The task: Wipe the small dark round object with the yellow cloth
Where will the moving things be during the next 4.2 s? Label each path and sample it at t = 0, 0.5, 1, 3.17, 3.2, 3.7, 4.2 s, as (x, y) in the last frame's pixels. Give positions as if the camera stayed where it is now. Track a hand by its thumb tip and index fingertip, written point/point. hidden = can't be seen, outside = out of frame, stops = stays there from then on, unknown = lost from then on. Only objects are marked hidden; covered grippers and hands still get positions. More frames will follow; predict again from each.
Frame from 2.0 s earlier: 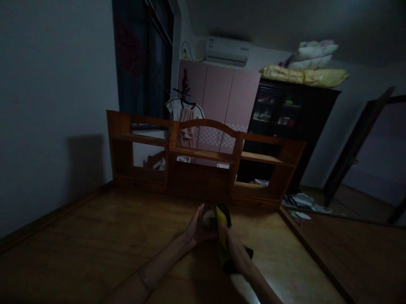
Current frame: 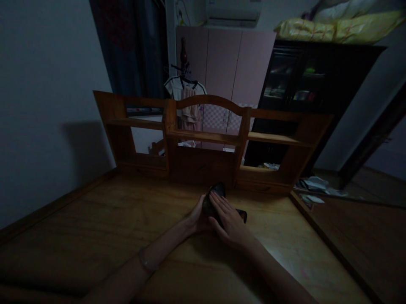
small dark round glass cup: (207, 209) (207, 207) (207, 207) (213, 215) stops
yellow and dark gray cloth: (219, 203) (221, 204) (221, 200) (225, 212) stops
left hand: (207, 196)/(220, 202) (207, 194)/(218, 205) (208, 196)/(221, 202) (213, 203)/(224, 210) (213, 203)/(224, 211) (212, 201)/(223, 206) (217, 204)/(225, 206)
right hand: (213, 219)/(211, 197) (221, 215)/(212, 203) (217, 216)/(212, 197) (222, 208)/(218, 198) (222, 209)/(217, 198) (220, 210)/(218, 199) (223, 205)/(221, 199)

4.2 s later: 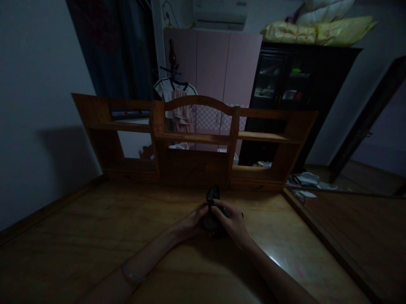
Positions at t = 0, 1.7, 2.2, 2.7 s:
small dark round glass cup: (208, 220) (204, 208) stops
left hand: (209, 207)/(218, 208) (198, 196)/(212, 203) unknown

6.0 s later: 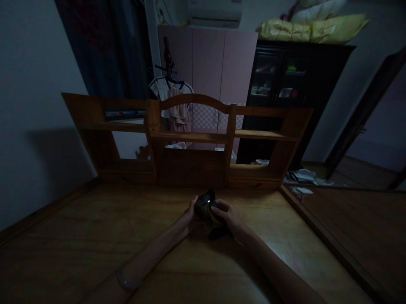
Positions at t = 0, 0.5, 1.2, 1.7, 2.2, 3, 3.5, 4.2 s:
left hand: (197, 197)/(210, 202) (199, 198)/(211, 203) (198, 197)/(210, 202) (198, 197)/(210, 202) (199, 198)/(210, 204) (200, 198)/(210, 203) (204, 202)/(211, 204) (198, 197)/(209, 203)

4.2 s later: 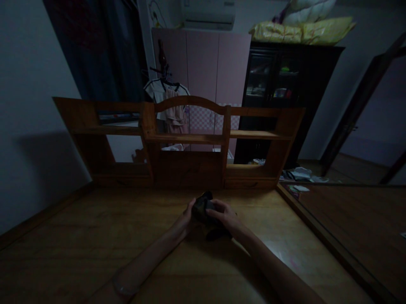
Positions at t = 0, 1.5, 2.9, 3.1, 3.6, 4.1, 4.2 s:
left hand: (195, 199)/(206, 204) (194, 197)/(209, 214) (196, 199)/(208, 212) (199, 202)/(208, 211) (204, 207)/(207, 206) (192, 197)/(207, 214) (193, 197)/(208, 215)

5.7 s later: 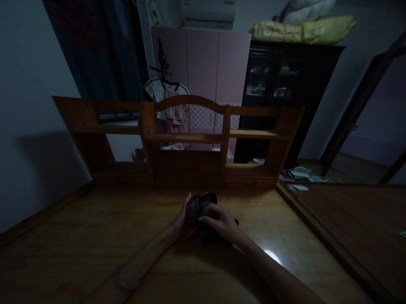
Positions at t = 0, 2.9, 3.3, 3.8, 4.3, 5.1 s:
right hand: (201, 218)/(204, 217) (205, 214)/(204, 217) (207, 215)/(204, 214) (205, 217)/(206, 213) (208, 207)/(209, 210) (203, 219)/(206, 210)

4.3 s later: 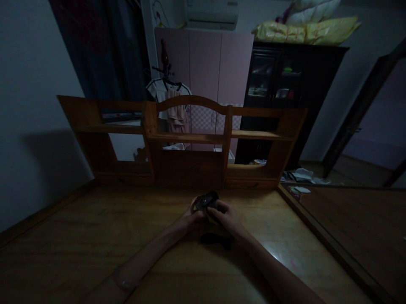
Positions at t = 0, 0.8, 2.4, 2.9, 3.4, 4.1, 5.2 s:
yellow and dark gray cloth: (213, 225) (211, 220) (210, 218) stops
left hand: (205, 211)/(203, 199) (202, 200)/(204, 197) (193, 198)/(210, 214) (197, 201)/(200, 196) unknown
right hand: (209, 208)/(209, 210) (204, 219)/(207, 210) (203, 223)/(205, 212) (204, 221)/(206, 212) (205, 223)/(203, 213) (203, 224)/(202, 221) (202, 224)/(203, 217)

